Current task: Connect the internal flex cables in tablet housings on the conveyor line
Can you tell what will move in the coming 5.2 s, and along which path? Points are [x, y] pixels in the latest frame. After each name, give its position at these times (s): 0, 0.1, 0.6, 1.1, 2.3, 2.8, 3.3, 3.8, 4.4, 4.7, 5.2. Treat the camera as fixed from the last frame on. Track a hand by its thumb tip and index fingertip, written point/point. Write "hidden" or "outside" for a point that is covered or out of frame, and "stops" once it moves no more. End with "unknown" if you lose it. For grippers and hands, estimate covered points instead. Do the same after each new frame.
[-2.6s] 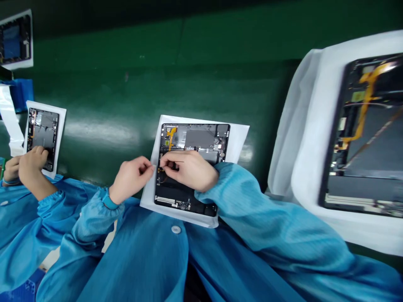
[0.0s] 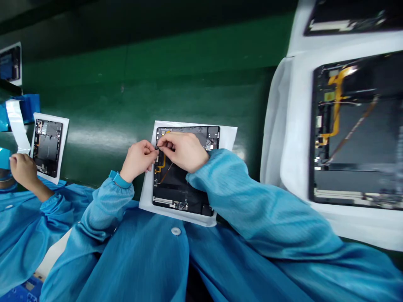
left hand: [157, 153]/[153, 155] [156, 154]/[154, 155] [156, 148]/[161, 150] [162, 146]/[163, 150] [154, 152]/[156, 149] [155, 150]/[158, 149] [155, 151]/[158, 150] [153, 154]/[154, 148] [155, 150]/[158, 149] [158, 147]/[156, 151] [161, 148]/[160, 152]
right hand: [163, 147]/[158, 149] [163, 148]/[158, 150] [176, 154]/[169, 154] [177, 149]/[172, 150] [175, 148]/[168, 137] [164, 145]/[160, 146] [166, 147]/[160, 149] [163, 148]/[157, 148] [169, 149]/[165, 152] [175, 152]/[171, 156] [177, 152]/[174, 155]

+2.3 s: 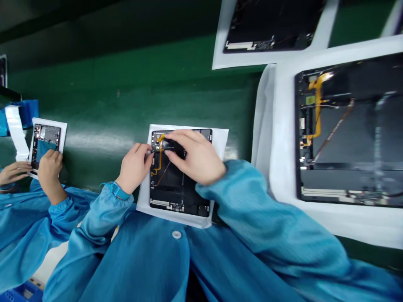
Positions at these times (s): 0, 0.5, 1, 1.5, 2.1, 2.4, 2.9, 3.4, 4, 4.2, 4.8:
left hand: [150, 155]/[152, 152] [152, 153]/[154, 152] [152, 154]/[154, 153] [149, 157]/[150, 151] [152, 153]/[154, 152] [154, 150]/[152, 154] [157, 151]/[156, 154] [159, 149]/[159, 153] [160, 148]/[159, 153] [148, 146]/[151, 140] [147, 157]/[149, 160]
right hand: [170, 152]/[163, 141] [159, 149]/[156, 149] [161, 150]/[156, 152] [159, 151]/[153, 151] [165, 152]/[161, 155] [170, 155]/[167, 159] [172, 155]/[169, 158] [173, 152]/[171, 155] [174, 153]/[174, 159] [175, 155]/[170, 156] [205, 180]/[218, 158]

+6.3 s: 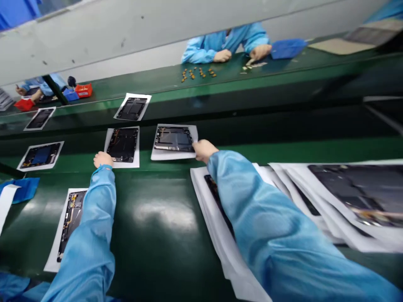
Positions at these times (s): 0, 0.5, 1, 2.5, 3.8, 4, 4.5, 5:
black tablet housing on white foam sheet: hidden [132, 155] [164, 249] [166, 241] stops

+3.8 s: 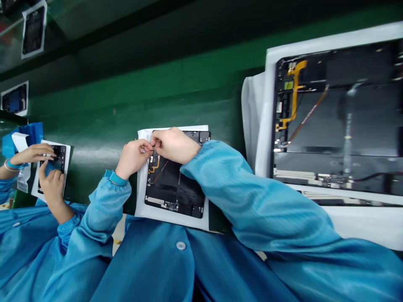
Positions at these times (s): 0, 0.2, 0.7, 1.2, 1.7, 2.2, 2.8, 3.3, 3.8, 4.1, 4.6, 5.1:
left hand: [149, 153]/[152, 152] [149, 154]/[152, 152] [149, 154]/[151, 153] [149, 153]/[152, 153] [153, 148]/[153, 152] [158, 149]/[158, 153] [164, 151]/[165, 156] [160, 150]/[162, 154] [160, 147]/[162, 151] [163, 148]/[162, 153] stops
right hand: [158, 146]/[151, 148] [159, 148]/[153, 149] [156, 147]/[151, 148] [159, 147]/[152, 148] [169, 160]/[165, 160] [170, 160]/[167, 161] [171, 160]/[170, 164] [171, 153]/[168, 153] [171, 154]/[168, 155] [174, 155]/[171, 158] stops

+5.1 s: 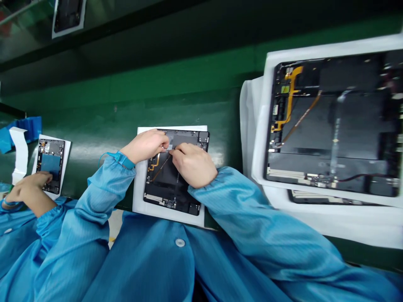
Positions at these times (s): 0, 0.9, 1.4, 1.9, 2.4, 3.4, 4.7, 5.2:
left hand: [163, 148]/[163, 151] [149, 153]/[138, 155] [143, 163]/[138, 166] [149, 160]/[148, 164] [146, 177]/[145, 183] [148, 176]/[144, 182] [146, 162]/[143, 168] [144, 156]/[144, 160]
right hand: [173, 154]/[171, 156] [196, 154]/[201, 138] [146, 301]/[138, 301] [170, 189]/[162, 168] [153, 173]/[150, 176] [151, 161]/[147, 164] [151, 152]/[145, 154] [153, 152]/[149, 155]

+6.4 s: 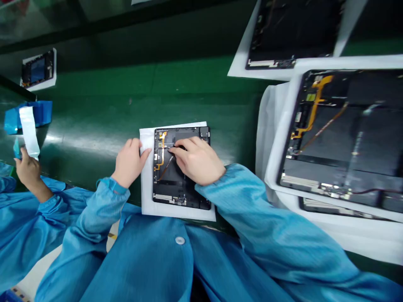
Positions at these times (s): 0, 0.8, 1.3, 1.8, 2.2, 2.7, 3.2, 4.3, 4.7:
black tablet housing on white foam sheet: [182, 167] [101, 145] [76, 133] stops
black tablet housing on white foam sheet: [296, 30] [296, 30] [230, 118] [198, 161] [182, 183] [189, 186] stops
left hand: [151, 149]/[143, 148] [88, 149]/[82, 147] [150, 167]/[153, 164] [143, 150]/[148, 147] [153, 171]/[159, 172] [157, 168]/[155, 164] [159, 158]/[159, 155] [159, 170]/[154, 171] [157, 173]/[156, 175]
right hand: [177, 154]/[169, 152] [129, 154]/[123, 139] unknown

